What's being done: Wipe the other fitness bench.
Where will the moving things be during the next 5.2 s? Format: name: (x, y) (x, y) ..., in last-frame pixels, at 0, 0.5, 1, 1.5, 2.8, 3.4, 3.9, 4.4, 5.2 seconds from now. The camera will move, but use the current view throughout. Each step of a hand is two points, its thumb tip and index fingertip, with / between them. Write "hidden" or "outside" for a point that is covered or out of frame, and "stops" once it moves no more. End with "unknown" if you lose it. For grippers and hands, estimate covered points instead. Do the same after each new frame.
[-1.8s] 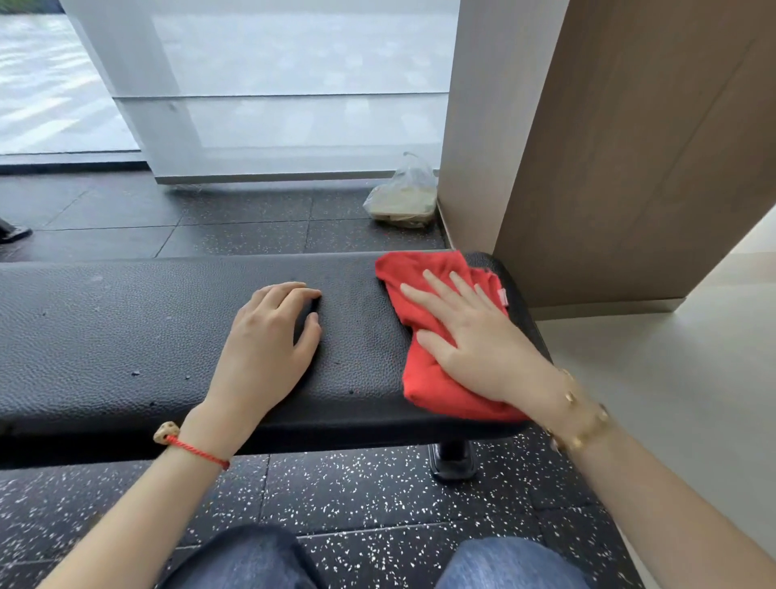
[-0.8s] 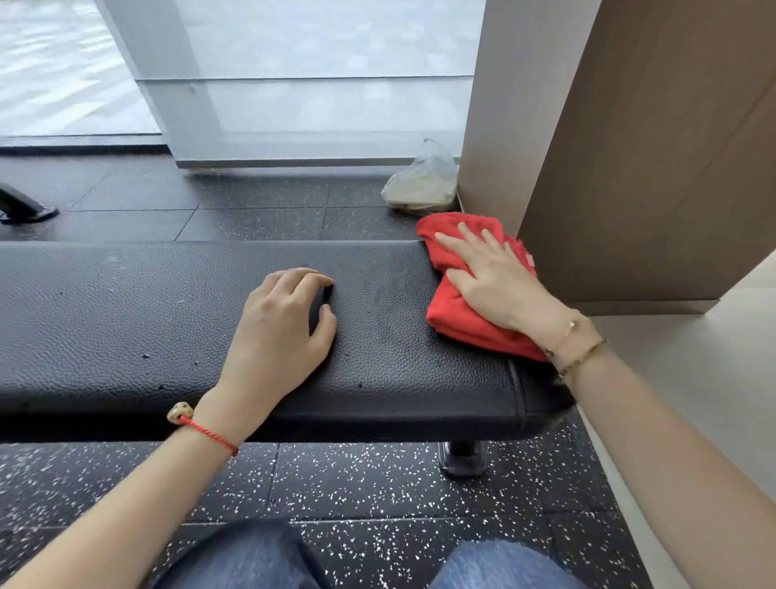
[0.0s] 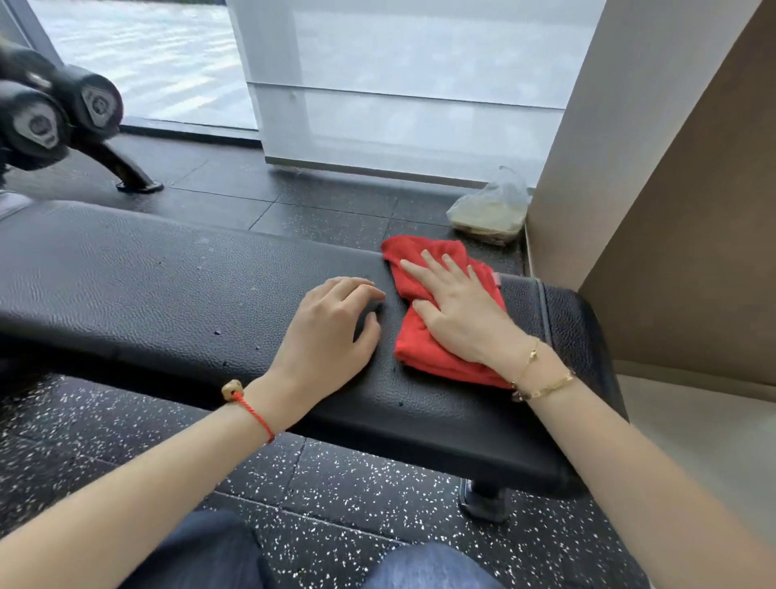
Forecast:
red cloth: (446, 311) (429, 303) (452, 349) (424, 368) (546, 354) (513, 371) (443, 355) (540, 334) (485, 352)
left hand: (369, 318)/(379, 301) (325, 321)/(333, 301) (314, 325)/(325, 311) (312, 325)/(324, 310) (324, 330)/(336, 306) stops
right hand: (415, 299)/(401, 256) (400, 282)/(397, 242) (421, 327)/(415, 277) (399, 352)/(390, 298) (524, 327)/(520, 283) (488, 350)/(473, 297) (415, 347)/(401, 292) (523, 311)/(520, 270) (451, 338)/(444, 287)

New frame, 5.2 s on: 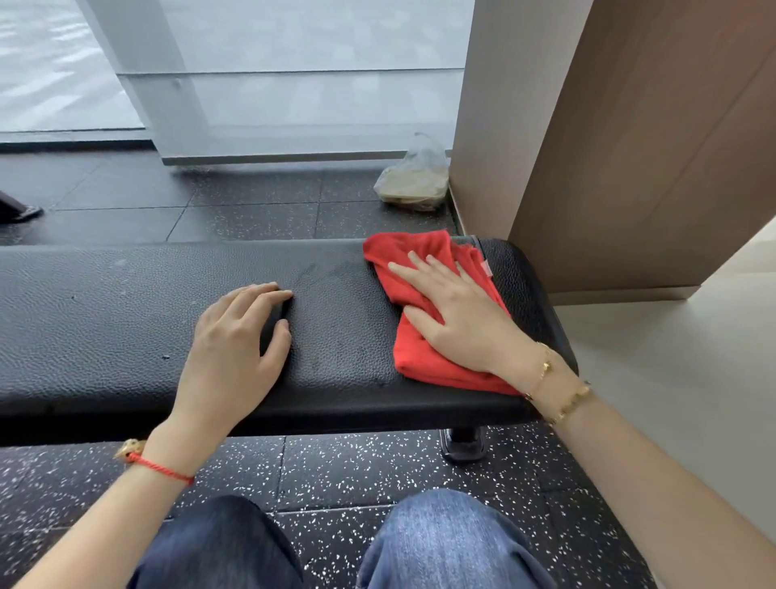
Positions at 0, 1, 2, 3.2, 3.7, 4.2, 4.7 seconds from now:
red cloth: (440, 311) (359, 280) (267, 342) (287, 334) (378, 297) (500, 282) (472, 300)
left hand: (283, 325)/(288, 299) (213, 311)/(219, 279) (135, 338)/(146, 313) (179, 321)/(187, 300) (296, 321)/(300, 303) (307, 325)/(311, 306) (304, 325)/(313, 305)
right hand: (407, 305)/(391, 258) (326, 267)/(312, 232) (240, 341)/(203, 298) (253, 329)/(226, 283) (348, 286)/(333, 243) (477, 264)/(464, 227) (436, 290)/(413, 248)

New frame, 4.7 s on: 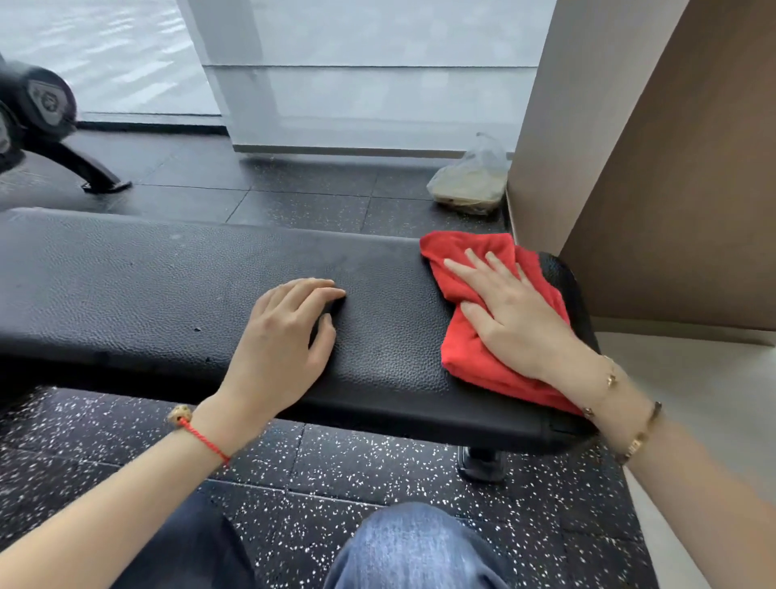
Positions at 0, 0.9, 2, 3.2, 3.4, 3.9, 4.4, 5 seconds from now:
red cloth: (502, 316) (221, 303) (213, 265) (226, 264) (197, 308) (230, 288) (323, 276) (220, 299)
left hand: (324, 319)/(337, 300) (106, 308)/(121, 286) (96, 309)/(114, 289) (94, 308)/(116, 287) (94, 308)/(116, 287) (93, 309)/(115, 287) (94, 310)/(116, 286) (74, 302)/(89, 280)
right hand: (464, 300)/(445, 254) (179, 294)/(171, 251) (178, 252)/(177, 218) (191, 254)/(186, 218) (172, 301)/(150, 259) (196, 279)/(187, 237) (292, 255)/(293, 220) (181, 288)/(169, 246)

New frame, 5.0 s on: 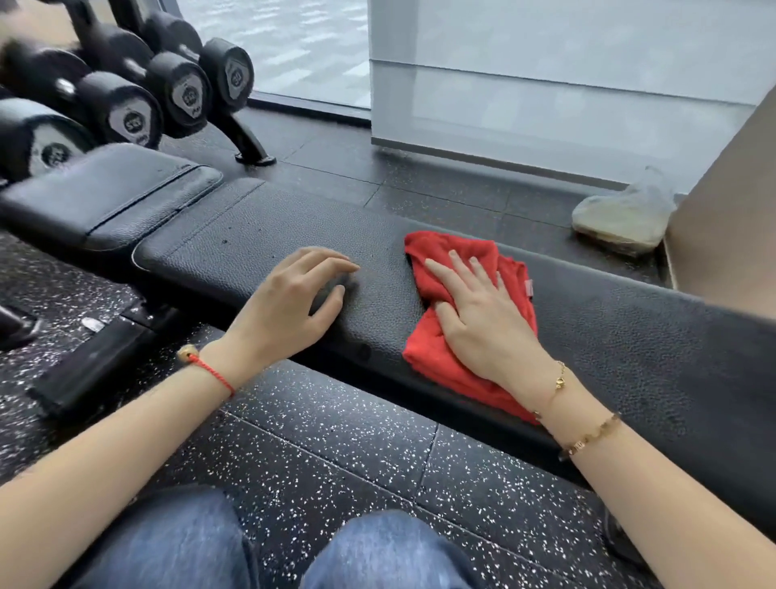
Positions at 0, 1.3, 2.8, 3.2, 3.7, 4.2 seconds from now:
red cloth: (470, 318) (352, 287) (383, 247) (343, 283) (329, 297) (350, 278)
left hand: (339, 290)/(350, 271) (251, 263)/(267, 252) (264, 263)/(279, 247) stops
right hand: (437, 299)/(427, 253) (332, 271)/(323, 231) (355, 228)/(355, 197) (324, 266)/(321, 224) (306, 284)/(302, 238) (328, 267)/(321, 224)

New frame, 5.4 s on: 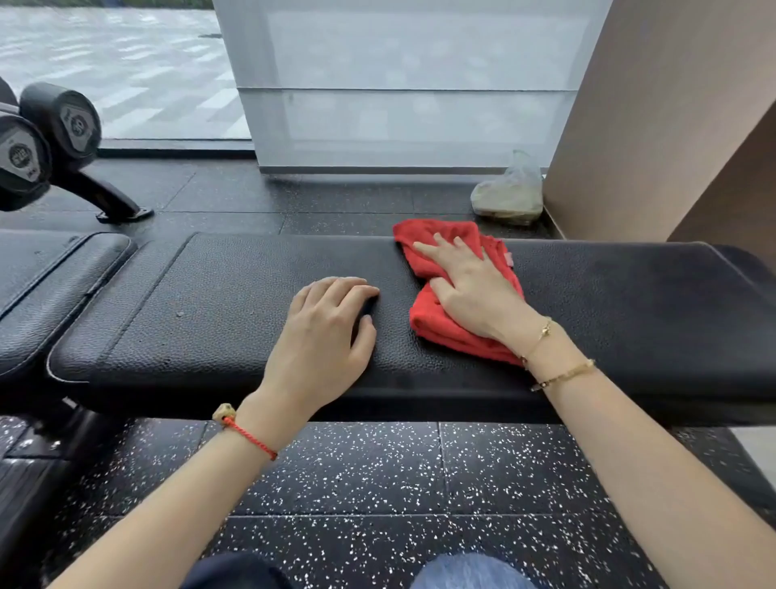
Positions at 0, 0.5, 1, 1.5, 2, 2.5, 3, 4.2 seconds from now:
red cloth: (461, 288) (550, 315) (568, 329) (563, 292) (639, 306) (481, 296) (290, 285) (259, 282)
left hand: (367, 319)/(373, 297) (407, 313)/(406, 293) (439, 323)/(437, 297) (444, 326)/(440, 298) (443, 326)/(439, 299) (422, 322)/(423, 312) (160, 308)/(170, 288) (108, 315)/(132, 294)
right hand: (432, 279)/(413, 240) (523, 296)/(507, 256) (537, 317)/(512, 273) (535, 279)/(519, 242) (609, 284)/(593, 249) (457, 291)/(429, 252) (255, 279)/(238, 246) (220, 267)/(216, 233)

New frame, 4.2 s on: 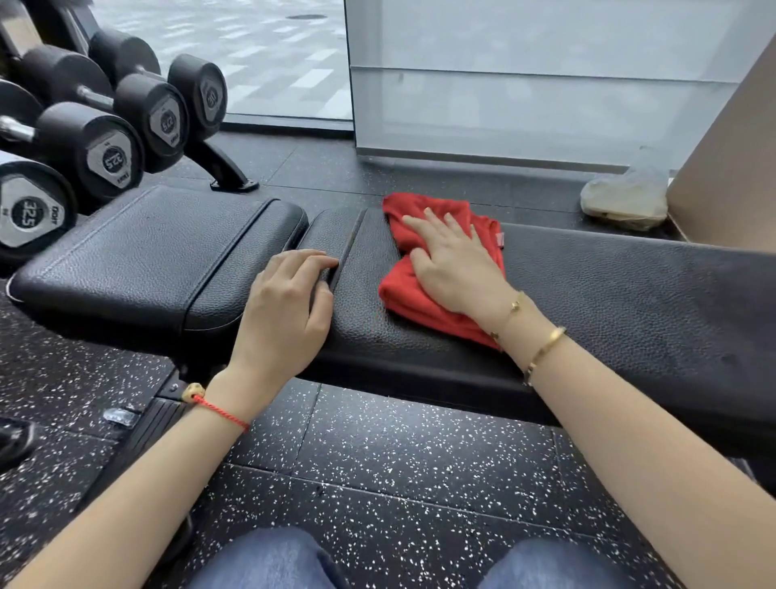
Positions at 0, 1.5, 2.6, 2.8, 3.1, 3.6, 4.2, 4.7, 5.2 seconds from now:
red cloth: (444, 267) (495, 263) (582, 316) (557, 276) (537, 321) (622, 290) (722, 295) (757, 345) (625, 291)
left hand: (322, 284)/(333, 267) (404, 286)/(400, 272) (412, 294)/(406, 271) (411, 296)/(405, 273) (416, 289)/(409, 269) (513, 302)/(510, 275) (523, 311)/(513, 284) (529, 312)/(516, 284) (519, 309)/(514, 287)
right hand: (412, 248)/(404, 213) (465, 246)/(452, 210) (548, 297)/(523, 251) (526, 256)/(514, 219) (509, 310)/(483, 261) (593, 272)/(574, 230) (688, 271)/(670, 233) (714, 325)/(689, 273) (595, 277)/(572, 235)

